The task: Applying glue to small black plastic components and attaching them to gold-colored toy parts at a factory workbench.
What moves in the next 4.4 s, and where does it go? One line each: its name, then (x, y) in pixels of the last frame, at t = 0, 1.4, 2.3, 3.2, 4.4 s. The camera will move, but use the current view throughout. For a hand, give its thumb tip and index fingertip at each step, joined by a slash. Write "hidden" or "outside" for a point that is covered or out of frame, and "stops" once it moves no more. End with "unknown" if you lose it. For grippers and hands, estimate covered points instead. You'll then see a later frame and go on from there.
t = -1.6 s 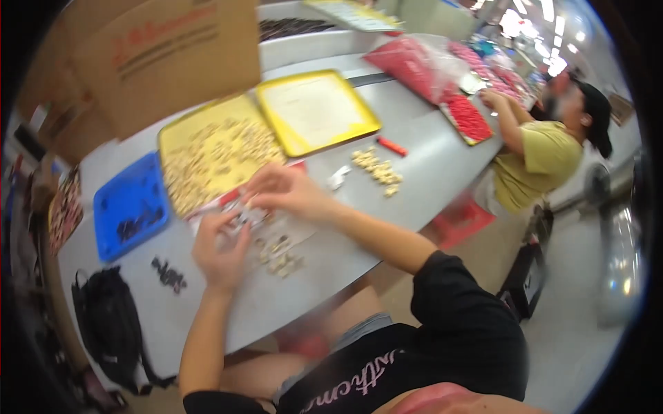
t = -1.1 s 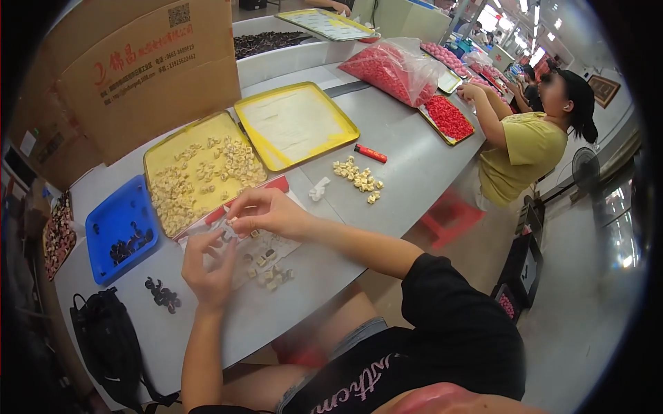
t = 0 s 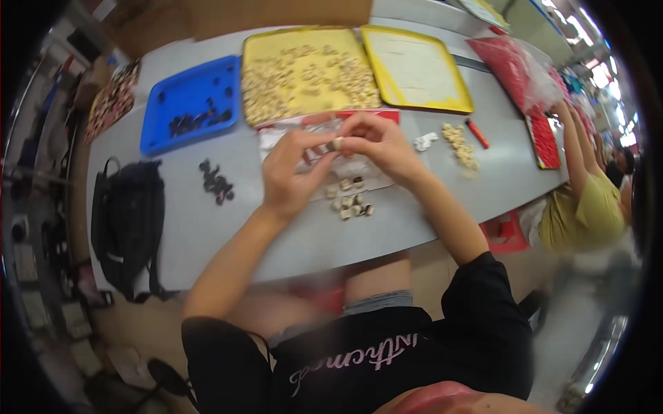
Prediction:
gold and black toy part: (337, 144) (349, 150) (351, 150) hidden hidden
left hand: (326, 158)/(324, 142) (349, 166)/(331, 142) (339, 157)/(321, 154) (332, 157)/(335, 143) (327, 156)/(314, 147)
right hand: (342, 145)/(340, 139) (355, 152)/(345, 130) (351, 161)/(340, 144) (333, 161)/(322, 146) (333, 164)/(328, 148)

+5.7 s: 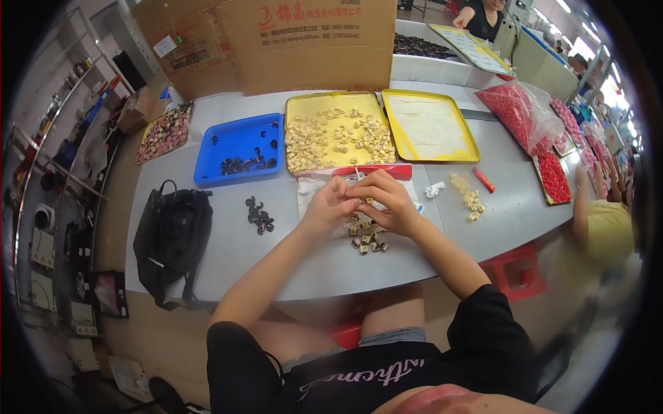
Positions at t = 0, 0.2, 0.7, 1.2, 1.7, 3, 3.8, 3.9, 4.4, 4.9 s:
bunch of gold and black toy parts: (366, 236) (366, 236) (366, 236) (366, 236) (366, 236) (362, 231) (453, 198) (453, 213) (403, 250) (399, 239)
gold and black toy part: hidden hidden hidden hidden hidden hidden (394, 242) (393, 240) (393, 230) (392, 220)
left hand: (358, 202)/(343, 193) (356, 205)/(341, 196) (319, 175)/(329, 179) (315, 170)/(322, 177) (329, 170)/(330, 176) (345, 179)/(343, 186) (387, 232)/(386, 220) (394, 254)/(396, 243) (395, 241)/(399, 233) (389, 230)/(393, 214)
right hand: (359, 208)/(354, 196) (359, 208)/(353, 198) (372, 176)/(369, 164) (386, 190)/(383, 182) (372, 215)/(377, 206) (357, 230)/(360, 225) (455, 172)/(445, 176) (456, 189)/(446, 193) (404, 215)/(396, 221) (400, 209)/(391, 217)

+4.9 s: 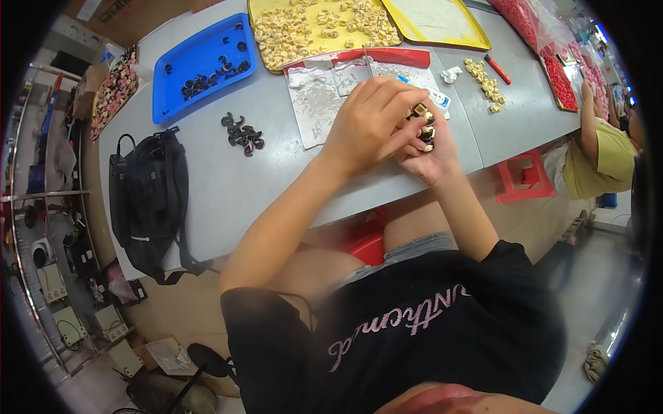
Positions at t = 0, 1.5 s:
left hand: (416, 123)/(422, 101) (381, 141)/(394, 122)
right hand: (419, 98)/(412, 107) outside

